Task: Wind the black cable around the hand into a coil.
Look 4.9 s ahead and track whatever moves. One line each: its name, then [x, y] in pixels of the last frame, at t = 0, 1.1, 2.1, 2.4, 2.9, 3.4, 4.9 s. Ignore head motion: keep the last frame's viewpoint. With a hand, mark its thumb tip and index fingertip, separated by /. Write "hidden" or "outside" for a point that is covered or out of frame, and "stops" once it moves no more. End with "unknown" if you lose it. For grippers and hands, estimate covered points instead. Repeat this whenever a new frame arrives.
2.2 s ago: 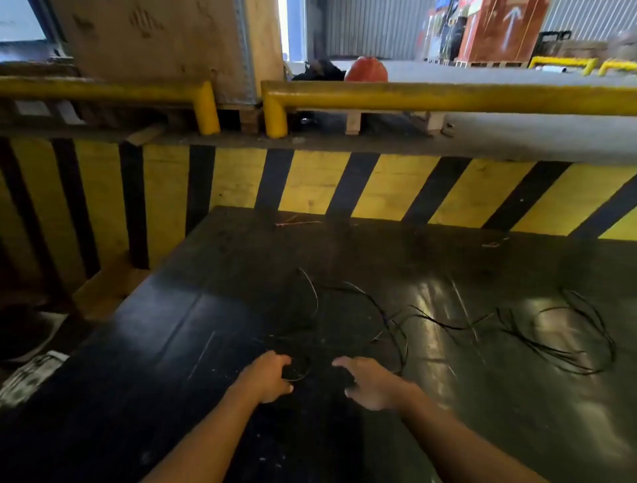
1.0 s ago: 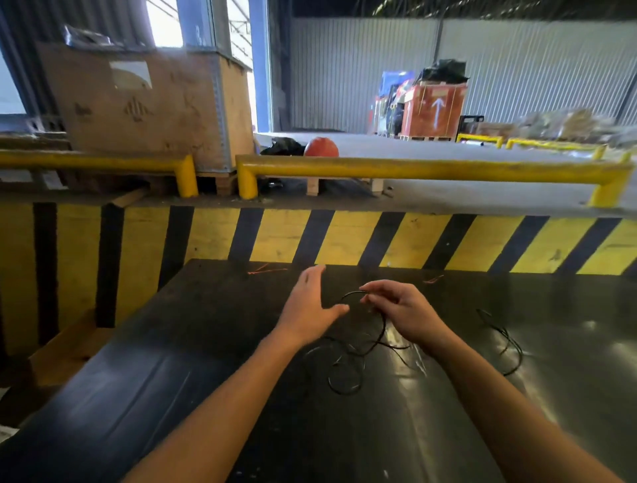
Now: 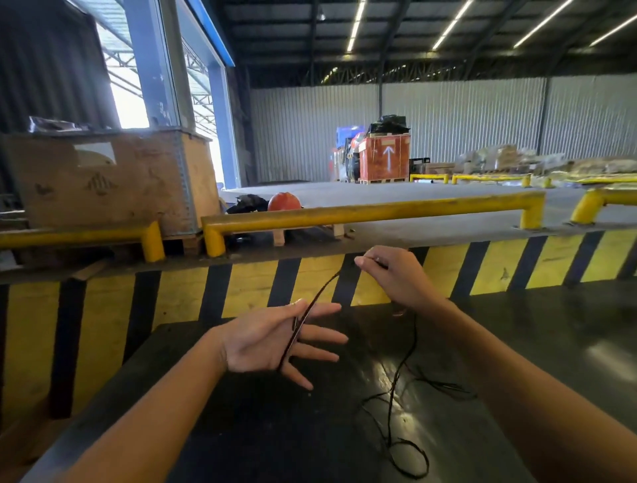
black cable: [398, 364] [299, 316] [304, 296] [285, 292] [265, 287] [284, 296] [290, 328]
left hand: [308, 301]/[341, 305] [278, 214]/[299, 197] [280, 279]/[299, 280] [288, 249]/[324, 246] [274, 270]/[290, 266] [288, 258]/[319, 254] [281, 289]/[312, 288]
right hand: [356, 260]/[359, 272] [297, 344]/[307, 365] [326, 284]/[329, 292] [333, 257]/[333, 272] [328, 279]/[342, 291] [336, 264]/[339, 283] [310, 258]/[319, 265]

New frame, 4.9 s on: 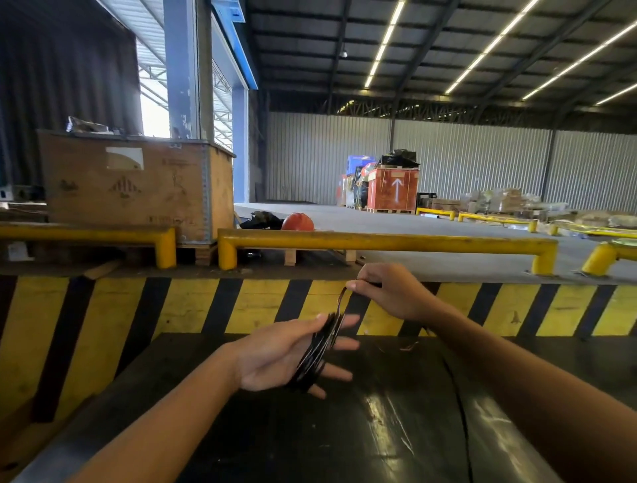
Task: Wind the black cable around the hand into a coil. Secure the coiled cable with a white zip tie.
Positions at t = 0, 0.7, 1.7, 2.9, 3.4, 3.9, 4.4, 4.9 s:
black cable: [315, 354] [291, 339] [315, 363] [352, 358] [347, 351] [407, 434] outside outside
left hand: [326, 314]/[357, 316] [313, 313]/[321, 330] [339, 325]/[367, 335] [343, 294]/[341, 339] [331, 298]/[339, 327] [417, 376]/[405, 395] outside outside
right hand: [349, 285]/[356, 293] [352, 280]/[367, 293] [376, 279]/[393, 299] [362, 324]/[338, 326] [364, 340]/[348, 346] [406, 405]/[388, 391] outside outside

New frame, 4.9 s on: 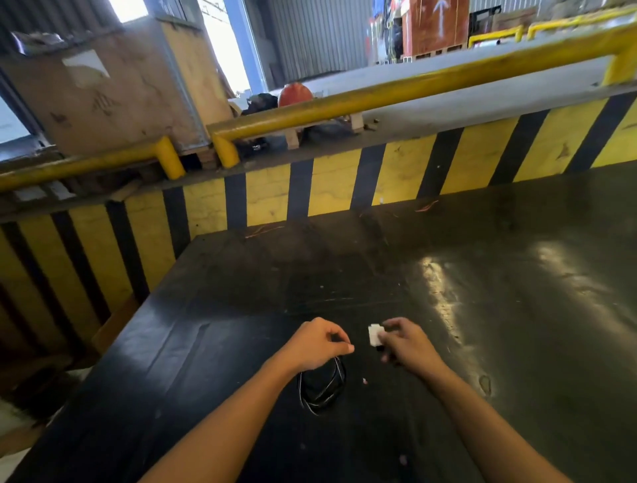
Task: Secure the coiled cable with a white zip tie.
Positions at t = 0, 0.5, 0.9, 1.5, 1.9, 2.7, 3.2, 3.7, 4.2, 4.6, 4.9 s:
black cable: [322, 383] [347, 333] [352, 322] [361, 304] [363, 295] [365, 293] [368, 284] [372, 281] [366, 265] [370, 261] [373, 265]
black tie with white tab: [376, 336] [369, 275] [380, 269] [406, 234] [392, 237] [393, 228] [389, 230] [389, 218] [369, 207] [374, 208] [375, 212]
left hand: [355, 344]/[354, 344] [368, 289]/[376, 291] [380, 280]/[388, 287] [379, 257]/[380, 262] [377, 246]/[378, 222] [375, 241]/[381, 245] [372, 230]/[379, 217] [377, 227]/[382, 238] [360, 209]/[366, 223] [364, 203]/[365, 224] [364, 204]/[363, 233]
right hand: [381, 336]/[381, 330] [371, 273]/[375, 268] [378, 268]/[368, 268] [408, 234]/[412, 223] [380, 244]/[382, 236] [382, 241]/[385, 232] [380, 240]/[385, 237] [386, 229]/[380, 221] [365, 245]/[359, 227] [375, 219]/[371, 215] [374, 218]/[372, 212]

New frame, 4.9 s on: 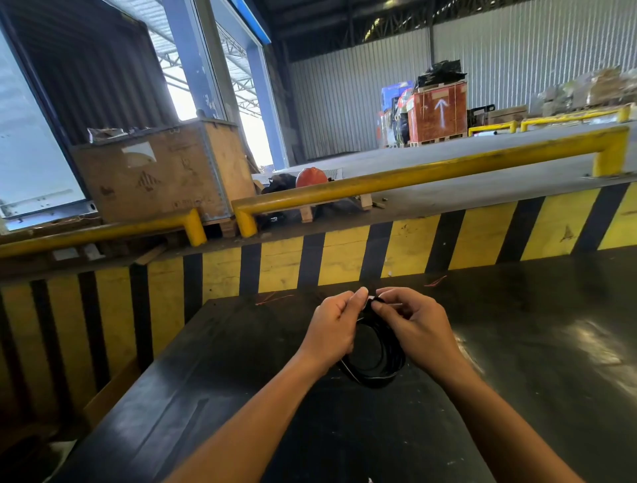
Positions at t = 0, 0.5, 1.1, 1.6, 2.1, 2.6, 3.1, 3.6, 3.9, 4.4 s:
black cable: [372, 351] [377, 357] [371, 377] [378, 453] [380, 411] [382, 375] [389, 369] [389, 368] [387, 364] [375, 340]
black tie with white tab: [373, 301] [380, 313] [402, 370] [403, 461] [401, 413] [406, 373] [413, 378] [413, 378] [412, 373] [399, 344]
black tie with white tab: outside outside outside outside [412, 370] [388, 333] [405, 333] [404, 325] [419, 298] [424, 295]
left hand: [364, 290]/[364, 316] [374, 298]/[365, 326] [365, 366]/[362, 349] [381, 431]/[377, 412] [387, 377]/[394, 374] [383, 332]/[398, 343] [398, 323]/[408, 343] [401, 323]/[407, 344] [397, 320]/[405, 340] [379, 293]/[386, 294]
right hand: [373, 304]/[371, 299] [379, 317]/[388, 309] [429, 380]/[432, 372] outside [413, 365]/[418, 359] [390, 344]/[386, 329] [408, 335]/[398, 334] [404, 319]/[399, 327] [433, 288]/[421, 288] [414, 294]/[408, 291]

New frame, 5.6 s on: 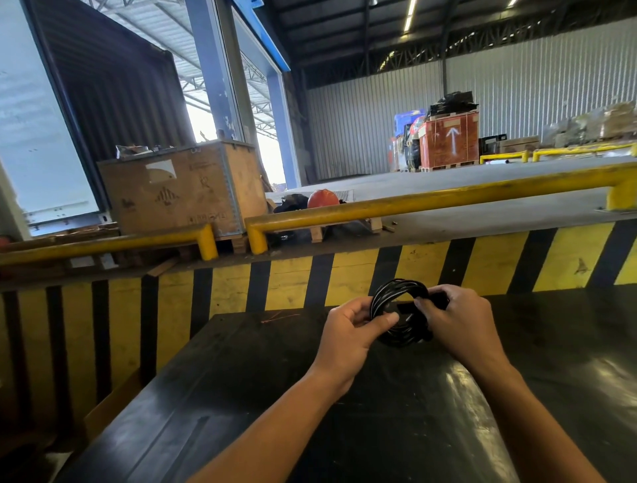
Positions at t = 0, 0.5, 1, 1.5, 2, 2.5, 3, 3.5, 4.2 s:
black cable: [401, 313] [395, 321] [397, 323] [397, 332] [397, 363] [406, 382] [405, 381] [400, 400] [389, 396]
black tie with white tab: [424, 336] [418, 349] [416, 352] [410, 366] [396, 398] [392, 422] [392, 420] [383, 436] hidden
black tie with white tab: [436, 300] [420, 307] [420, 312] [403, 316] [401, 335] [407, 344] [407, 342] [405, 361] [408, 375]
left hand: [392, 319]/[393, 304] [387, 316]/[390, 306] [389, 314]/[390, 301] [388, 316]/[384, 297] [397, 350]/[369, 281] [405, 358]/[390, 289] [402, 359]/[385, 289] [400, 376]/[393, 306] [371, 399]/[374, 396]
right hand: [419, 295]/[420, 287] [402, 303]/[407, 303] [400, 308]/[407, 300] [401, 319]/[398, 315] [415, 341]/[404, 335] [404, 338]/[404, 333] [404, 335]/[404, 335] [400, 353]/[400, 348] [402, 376]/[406, 366]

